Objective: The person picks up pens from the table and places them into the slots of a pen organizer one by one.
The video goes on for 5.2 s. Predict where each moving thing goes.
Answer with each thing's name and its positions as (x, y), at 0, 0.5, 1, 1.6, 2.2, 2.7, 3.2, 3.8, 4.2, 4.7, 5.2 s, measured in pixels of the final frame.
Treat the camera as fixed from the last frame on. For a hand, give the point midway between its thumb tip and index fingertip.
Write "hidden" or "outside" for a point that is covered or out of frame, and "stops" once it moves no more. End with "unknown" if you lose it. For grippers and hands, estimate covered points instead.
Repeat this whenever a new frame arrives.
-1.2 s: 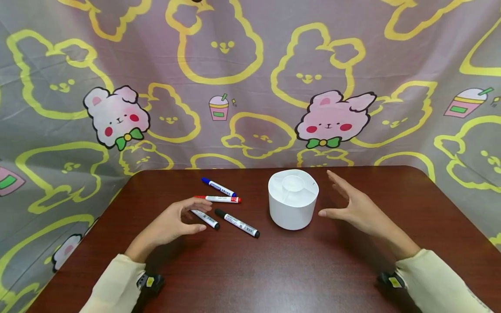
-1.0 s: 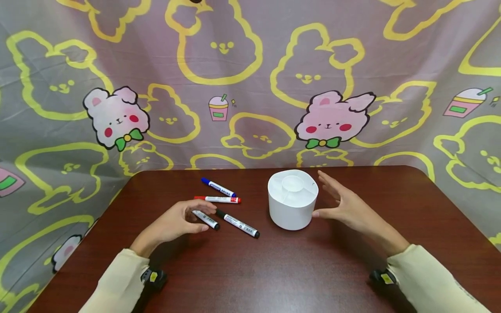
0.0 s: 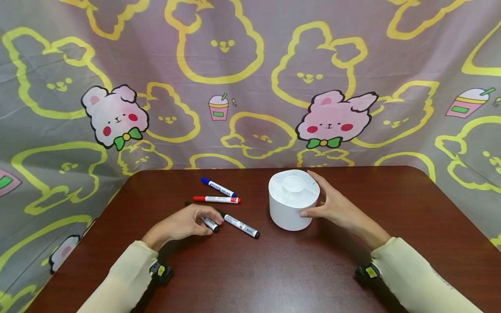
black-capped white marker: (206, 220) (207, 221) (208, 222) (208, 219) (216, 213) (218, 215) (229, 200) (247, 176) (265, 172) (282, 183) (286, 196)
left hand: (216, 228) (218, 231) (218, 231) (218, 223) (222, 214) (229, 201) (234, 183) (242, 162) (259, 162) (283, 184) (288, 199)

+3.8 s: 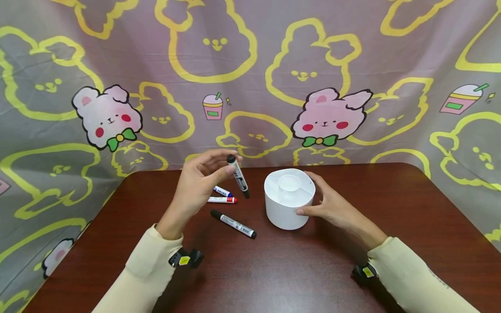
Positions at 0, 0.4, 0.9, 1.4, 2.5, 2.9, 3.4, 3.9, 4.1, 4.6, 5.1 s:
black-capped white marker: (239, 177) (257, 173) (275, 184) (280, 196) (279, 195) (284, 199) stops
left hand: (236, 162) (253, 162) (278, 183) (283, 199) (281, 197) (270, 194) (241, 197) (232, 207) (237, 214) (249, 228) (254, 233)

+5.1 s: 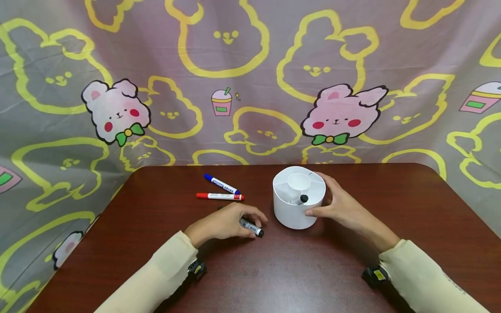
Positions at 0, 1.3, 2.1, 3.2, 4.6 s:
black-capped white marker: (247, 225) (248, 215) (245, 202) (262, 184) (285, 189)
left hand: (261, 231) (259, 220) (259, 205) (273, 189) (286, 186)

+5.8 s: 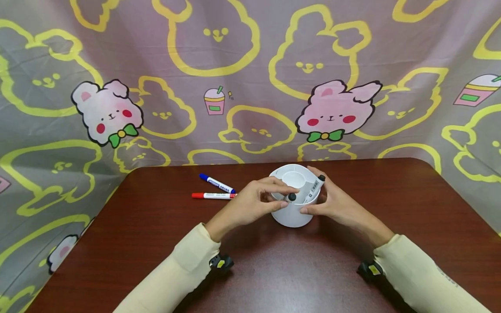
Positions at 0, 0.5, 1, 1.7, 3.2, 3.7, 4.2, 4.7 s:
red-capped white marker: (214, 196) (214, 196) (214, 196) (214, 196) (220, 201) (221, 204) (221, 206) (224, 203)
left hand: (293, 199) (279, 193) (249, 189) (233, 194) (235, 205) (234, 208) (232, 211) (238, 207)

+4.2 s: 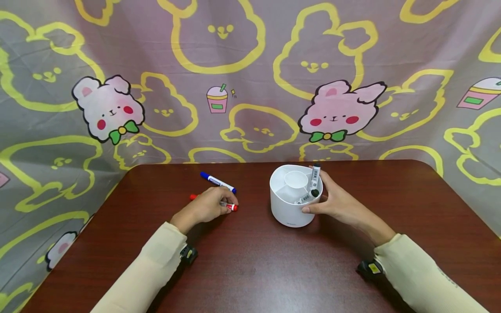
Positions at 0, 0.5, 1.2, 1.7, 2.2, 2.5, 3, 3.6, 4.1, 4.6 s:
red-capped white marker: (225, 205) (228, 202) (244, 191) (247, 185) (255, 182) (254, 181) (270, 167) (284, 177) (292, 196) (293, 197)
left hand: (233, 210) (239, 206) (253, 192) (256, 185) (264, 182) (264, 171) (274, 158) (288, 176) (295, 197) (297, 198)

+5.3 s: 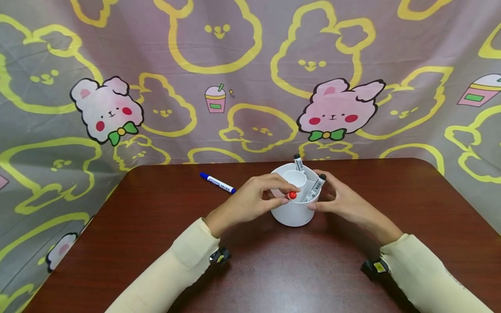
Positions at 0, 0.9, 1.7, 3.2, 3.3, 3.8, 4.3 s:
red-capped white marker: (290, 196) (307, 195) stops
left hand: (294, 197) (260, 187) (230, 188) (227, 195) (227, 196) (228, 197) (231, 192)

